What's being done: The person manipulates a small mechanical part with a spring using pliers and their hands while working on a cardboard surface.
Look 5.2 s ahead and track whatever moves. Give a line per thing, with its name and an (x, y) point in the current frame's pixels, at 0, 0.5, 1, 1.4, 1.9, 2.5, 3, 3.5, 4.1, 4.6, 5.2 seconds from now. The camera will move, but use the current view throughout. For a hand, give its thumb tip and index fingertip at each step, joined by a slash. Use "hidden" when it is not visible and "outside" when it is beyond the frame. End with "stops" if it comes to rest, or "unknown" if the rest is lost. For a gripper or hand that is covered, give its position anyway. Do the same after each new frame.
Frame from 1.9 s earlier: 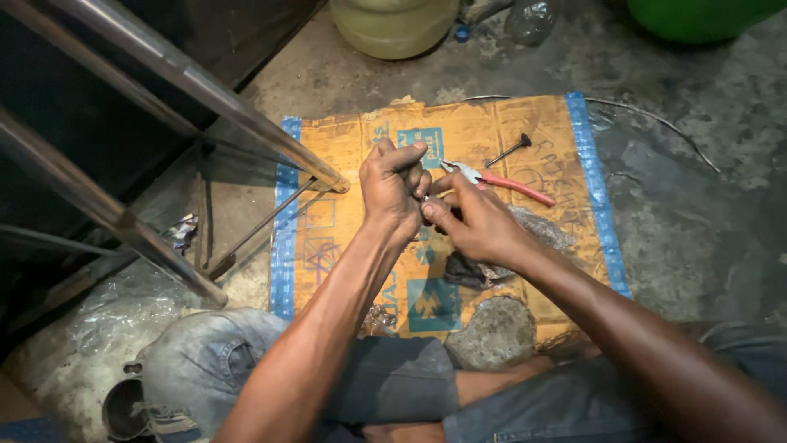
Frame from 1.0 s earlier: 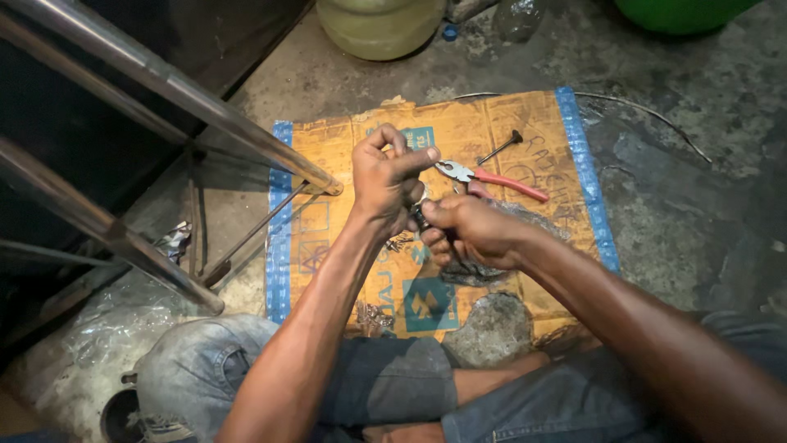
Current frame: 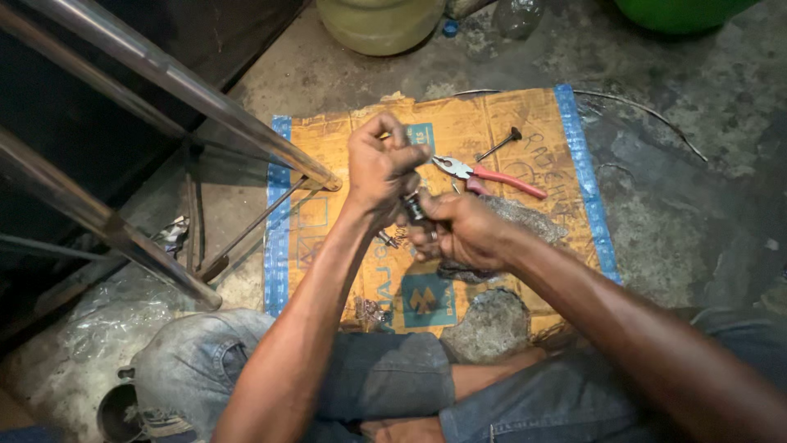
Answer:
small metal piston with coil spring: (413, 207) (412, 206) (421, 214) (418, 209) (414, 203) (410, 196) (408, 188) (419, 187) (413, 199) (397, 183) (410, 174)
small piece of brown sandpaper: (424, 224) (420, 209) hidden hidden hidden hidden hidden hidden hidden (442, 182) (424, 205)
left hand: (425, 151)/(395, 151) (421, 140)/(394, 146) (431, 155)/(408, 158) (425, 154)/(410, 158) (407, 137)/(392, 149) (403, 141)/(379, 143) (378, 142)/(368, 161) (409, 145)/(419, 173) (384, 154)/(395, 178) (369, 133)/(374, 174) (393, 139)/(397, 173)
right hand: (426, 195)/(409, 223) (409, 219)/(411, 220) (396, 258)/(405, 217) (415, 250)/(421, 197) (422, 246)/(421, 191) (417, 230)/(419, 172) (429, 208)/(421, 190) (427, 194)/(423, 175) (438, 213)/(413, 183) (453, 177)/(439, 166) (431, 194)/(415, 187)

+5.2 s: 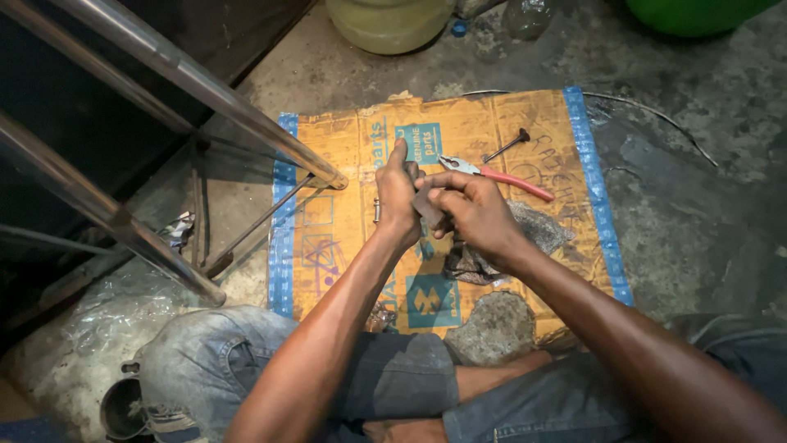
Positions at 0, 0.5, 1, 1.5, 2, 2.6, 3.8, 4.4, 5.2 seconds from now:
small metal piston with coil spring: (414, 176) (415, 179) hidden hidden hidden hidden hidden hidden (440, 203)
small piece of brown sandpaper: (428, 207) (430, 199) (428, 191) (426, 182) (425, 193) hidden hidden (434, 208) (437, 187)
left hand: (397, 141)/(401, 175) (397, 142)/(403, 183) (389, 145)/(411, 189) (395, 141)/(425, 188) (382, 141)/(407, 186) (389, 136)/(412, 183) (386, 140)/(409, 186) (396, 142)/(417, 186) (410, 149)/(445, 151)
right hand: (435, 196)/(420, 189) (432, 188)/(425, 185) (427, 187)/(430, 196) (429, 178)/(430, 201) (426, 194)/(418, 196) (429, 186)/(421, 191) (425, 183)/(420, 194) (421, 185)/(421, 195) (433, 164)/(431, 174)

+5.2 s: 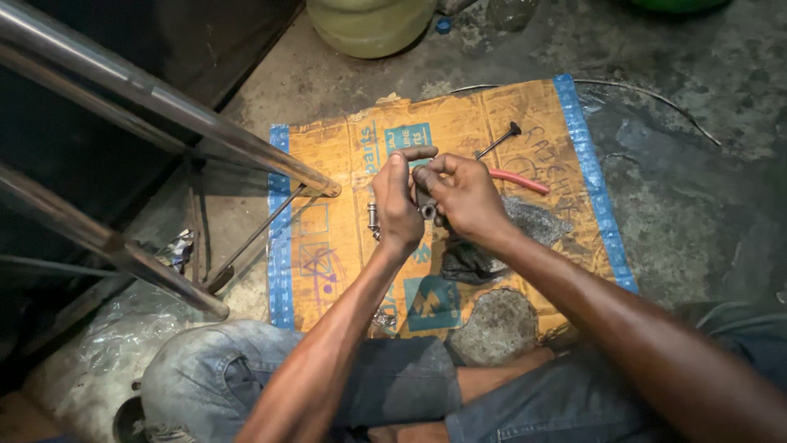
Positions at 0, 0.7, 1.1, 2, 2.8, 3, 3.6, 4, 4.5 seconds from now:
small metal piston with coil spring: (427, 209) hidden hidden hidden hidden (437, 222) (376, 186) (374, 191) (409, 191)
small piece of brown sandpaper: (423, 193) hidden hidden hidden hidden hidden hidden (477, 192) hidden
left hand: (392, 158)/(429, 157) (385, 154)/(428, 167) (381, 152)/(422, 165) (409, 169)/(430, 166) (438, 180)/(432, 166) (420, 168)/(421, 156) (359, 149)/(390, 166) (367, 154)/(374, 164) (438, 206)/(421, 205)
right hand: (417, 171)/(417, 180) (412, 198)/(412, 207) (417, 194)/(413, 208) (424, 186)/(432, 213) (423, 185)/(428, 210) (429, 181)/(426, 202) (467, 199)/(469, 193) (410, 247)/(411, 233) (470, 200)/(472, 197)

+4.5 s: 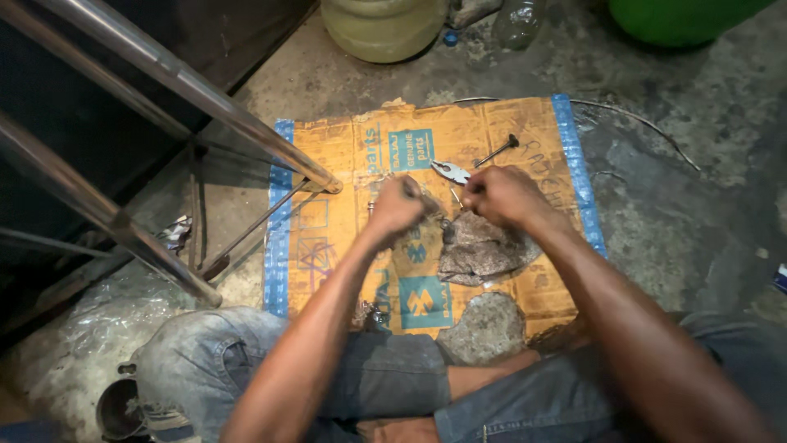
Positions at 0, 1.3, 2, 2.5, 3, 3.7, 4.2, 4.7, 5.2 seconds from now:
small metal piston with coil spring: (409, 190) hidden (400, 180) (407, 184) (423, 191) (420, 188) (429, 198) (432, 201) (415, 198)
dirty grey rag: (488, 249) (470, 242) (474, 243) (468, 228) (478, 242) (499, 269) stops
left hand: (437, 205)/(420, 204) (447, 206)/(426, 202) (432, 187)/(410, 176) (432, 191)/(412, 181) (440, 204)/(428, 192) (443, 190)/(434, 174) (440, 203)/(455, 184) (442, 214)/(451, 177) (446, 204)/(440, 178)
right hand: (468, 202)/(469, 199) (461, 197)/(459, 199) (450, 188)/(459, 186) (454, 203)/(450, 184) (465, 208)/(457, 181) (453, 184)/(446, 170) (437, 202)/(427, 179) (442, 209)/(428, 189) (451, 196)/(443, 177)

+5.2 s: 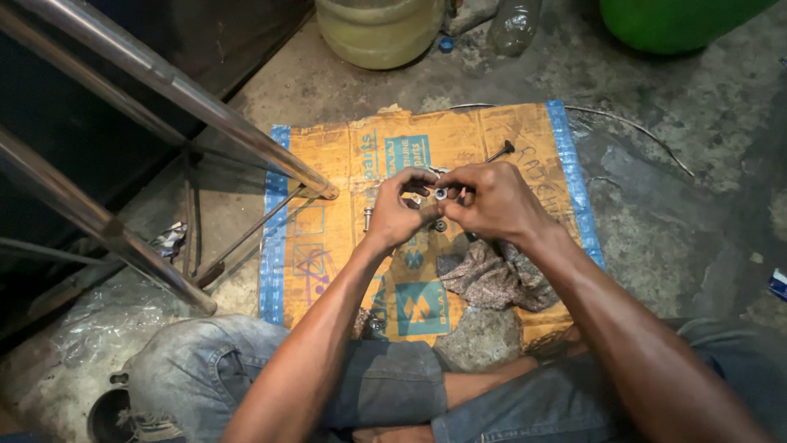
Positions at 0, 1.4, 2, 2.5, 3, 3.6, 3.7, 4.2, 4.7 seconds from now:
small metal piston with coil spring: (412, 203) (423, 216) (423, 216) hidden hidden hidden hidden hidden hidden
dirty grey rag: (496, 276) (496, 276) (490, 272) (497, 250) (492, 251) (484, 255) (482, 258) (488, 256) (488, 258)
small dark ring seal: (440, 193) (400, 222) (400, 222) (421, 218) (443, 213) hidden hidden hidden hidden
left hand: (442, 209)/(437, 182) (368, 210)/(350, 204) (397, 221)/(394, 214) (447, 215)/(449, 212) (443, 211)/(425, 197) (425, 204)/(427, 196) (423, 204)/(423, 190) (439, 208)/(437, 205) (438, 203)/(439, 209)
right hand: (447, 201)/(439, 182) (452, 231)/(445, 220) (455, 243)/(453, 237) (449, 187)/(461, 183) (465, 193)/(454, 193) (439, 203)/(444, 205) (441, 196)/(446, 203) (445, 192)/(451, 211) (447, 204)/(444, 206)

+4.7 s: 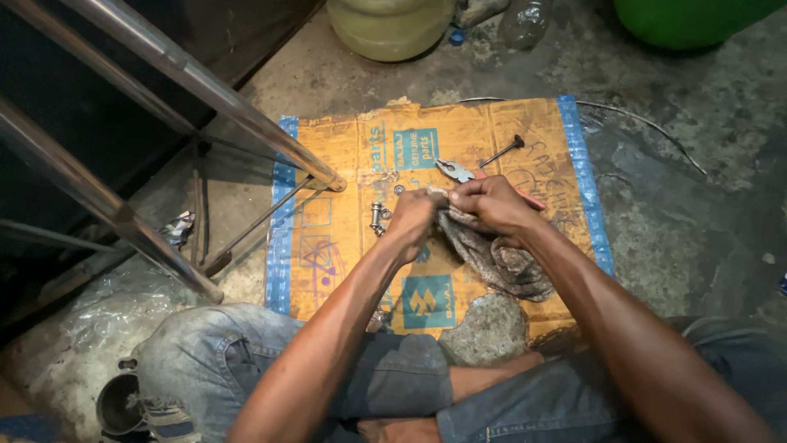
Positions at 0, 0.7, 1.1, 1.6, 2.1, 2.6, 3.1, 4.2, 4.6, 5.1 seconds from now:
left hand: (444, 198)/(445, 203) (444, 203)/(449, 207) (440, 202)/(444, 210) (447, 201)/(443, 210) (435, 194)/(431, 204) (449, 197)/(453, 196) (447, 191)/(448, 209) (440, 186)/(449, 202) (433, 180)/(435, 195) (435, 175)/(452, 197)
right hand: (453, 199)/(450, 201) (447, 210)/(452, 199) (452, 195)/(451, 199) (452, 184)/(457, 194) (451, 188)/(446, 194) (464, 184)/(464, 200) (458, 181)/(463, 188) (455, 198)/(452, 195) (452, 180)/(449, 185) (446, 194)/(446, 170)

